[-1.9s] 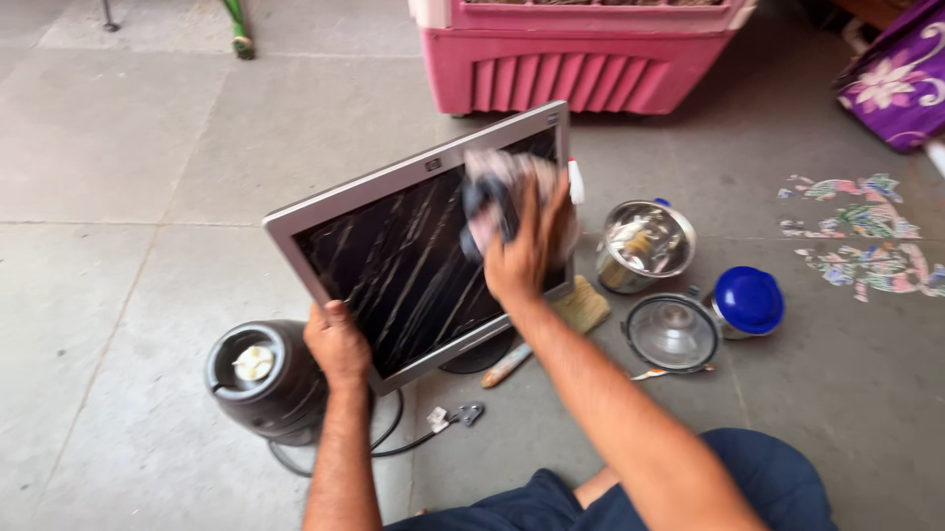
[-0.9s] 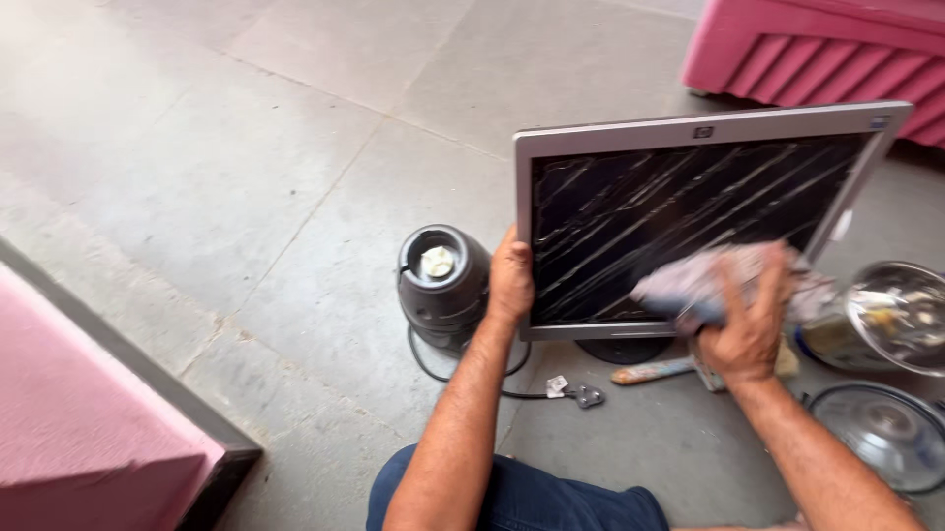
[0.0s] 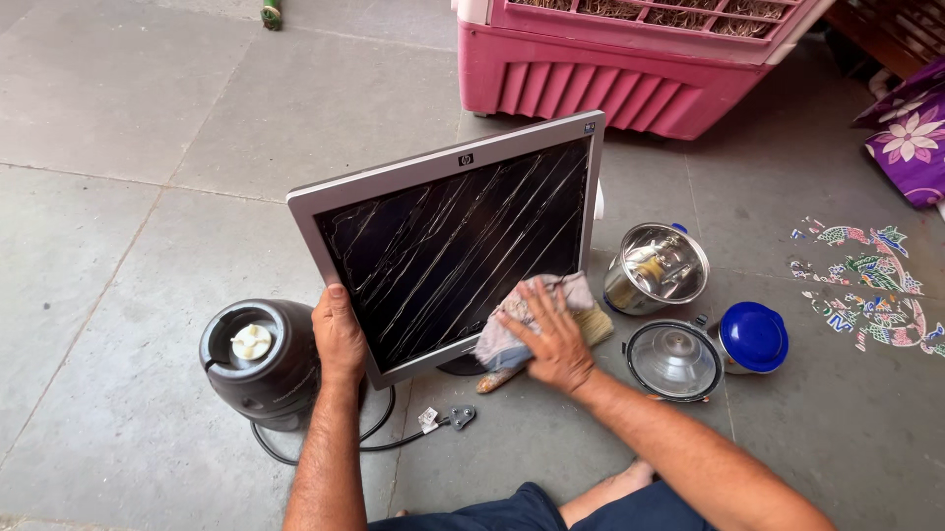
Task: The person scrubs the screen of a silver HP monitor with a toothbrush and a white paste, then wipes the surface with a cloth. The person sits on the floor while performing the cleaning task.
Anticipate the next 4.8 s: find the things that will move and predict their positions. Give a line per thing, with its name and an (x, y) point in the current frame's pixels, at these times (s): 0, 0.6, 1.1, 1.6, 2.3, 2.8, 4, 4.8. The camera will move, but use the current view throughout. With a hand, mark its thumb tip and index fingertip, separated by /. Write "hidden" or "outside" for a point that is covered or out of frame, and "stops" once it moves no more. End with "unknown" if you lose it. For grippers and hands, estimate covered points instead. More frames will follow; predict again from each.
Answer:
pale pink and blue cloth: (529, 317) (448, 304) (440, 286) (447, 305) (511, 272) (473, 330) (534, 333) (447, 341)
left hand: (334, 291)/(363, 292) (353, 286)/(374, 251) (350, 274)/(387, 268) (348, 280)/(381, 263) (362, 270)/(392, 265) (356, 277)/(390, 264) (355, 286)/(378, 269) (367, 294)/(374, 268)
right hand: (536, 353)/(499, 314) (445, 338)/(405, 295) (420, 323)/(381, 289) (431, 345)/(389, 311) (476, 301)/(494, 244) (467, 355)/(433, 319) (539, 366)/(504, 326) (456, 376)/(409, 336)

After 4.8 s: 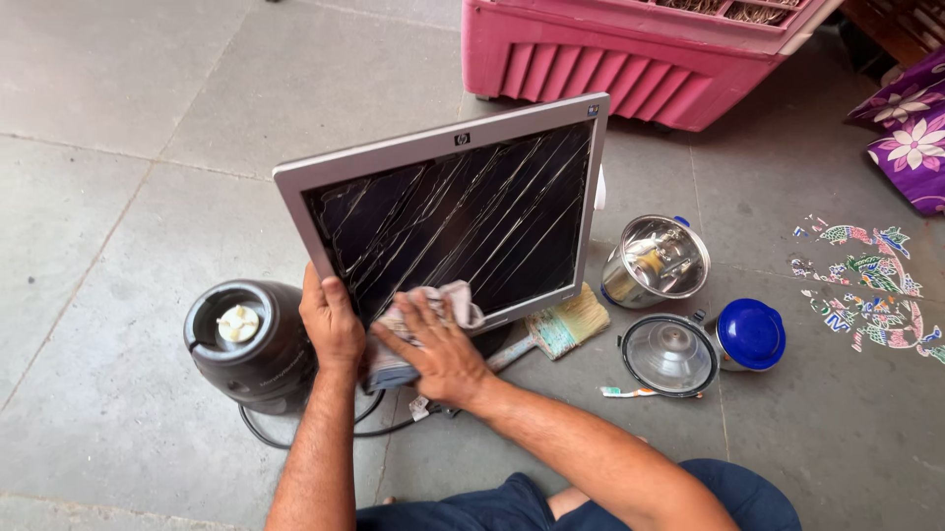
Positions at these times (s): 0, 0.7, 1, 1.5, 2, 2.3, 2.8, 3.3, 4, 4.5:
pale pink and blue cloth: (418, 330) (547, 290) (523, 320) (467, 355) (577, 346) (545, 364) (528, 367) (514, 295) (458, 262) (450, 327)
left hand: (331, 281)/(340, 254) (324, 275)/(341, 270) (325, 273)/(345, 270) (330, 273)/(343, 273) (326, 276)/(339, 262) (326, 273)/(338, 257) (331, 273)/(339, 257) (342, 270)/(339, 254) (356, 266)/(349, 256) (322, 273)/(352, 255)
right hand: (428, 366)/(378, 326) (528, 321)/(538, 266) (517, 346)/(531, 292) (478, 388)/(460, 327) (583, 341)/(583, 292) (550, 357)/(563, 287) (533, 358)/(530, 317) (510, 349)/(495, 298) (431, 304)/(441, 226) (447, 362)/(438, 301)

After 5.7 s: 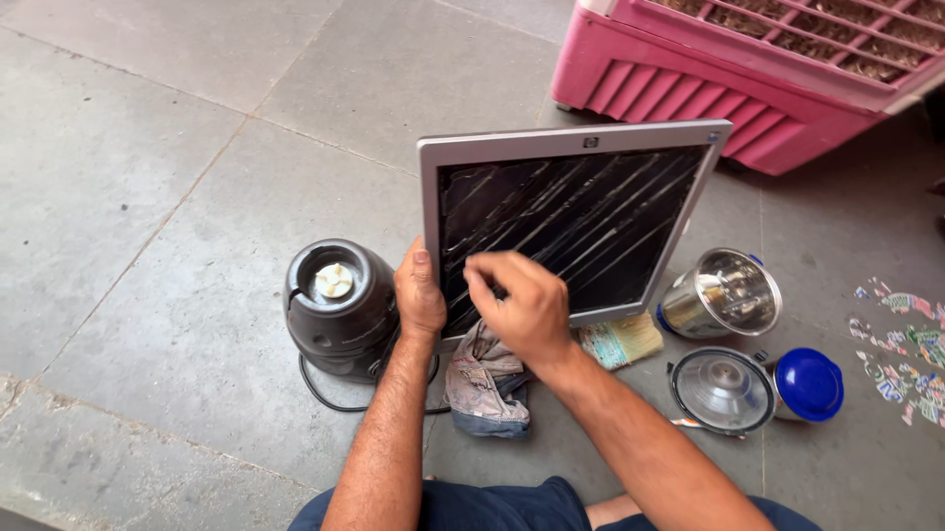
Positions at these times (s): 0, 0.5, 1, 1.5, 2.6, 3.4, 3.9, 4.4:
pale pink and blue cloth: (487, 383) (487, 383) (487, 383) (487, 383) (480, 373) (536, 305) (542, 306) (530, 194)
left hand: (418, 251)/(443, 237) (422, 246)/(445, 239) (430, 245)/(447, 242) (426, 247)/(446, 238) (427, 249)/(441, 243) (443, 289)/(407, 252) (469, 270)/(433, 240) (448, 240)/(447, 213)
right hand: (472, 275)/(474, 266) (449, 250)/(459, 247) (446, 246)/(459, 248) (471, 242)/(470, 234) (474, 427)/(467, 362) (583, 313)/(574, 300) (578, 304)/(568, 271) (524, 212)/(556, 141)

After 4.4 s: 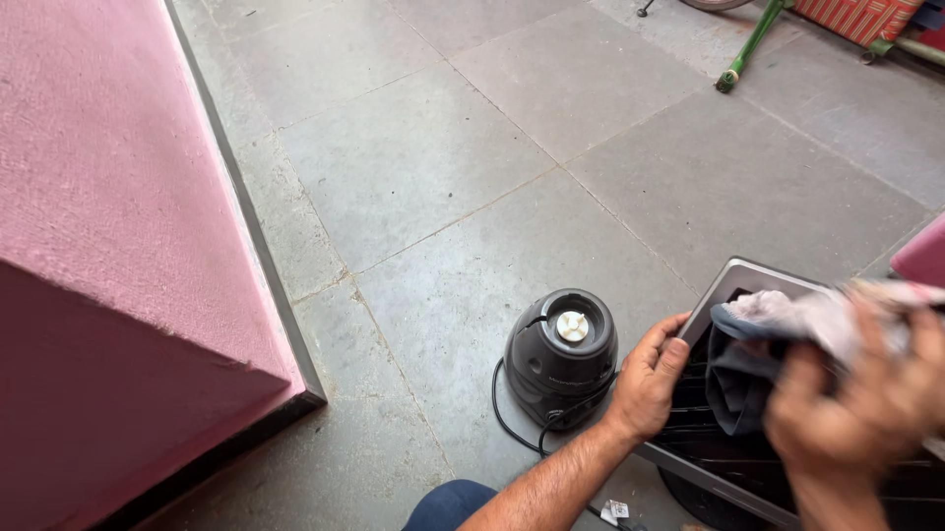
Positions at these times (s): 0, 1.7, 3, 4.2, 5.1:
pale pink and blue cloth: (805, 342) (807, 330) (893, 440) outside outside
left hand: (685, 338)/(691, 313) (670, 329)/(676, 313) (679, 341)/(679, 307) (742, 429)/(729, 362) (779, 444)/(780, 369)
right hand: (792, 356)/(873, 306) (784, 318)/(830, 293) (742, 422)/(784, 378) outside (860, 459)/(939, 426)

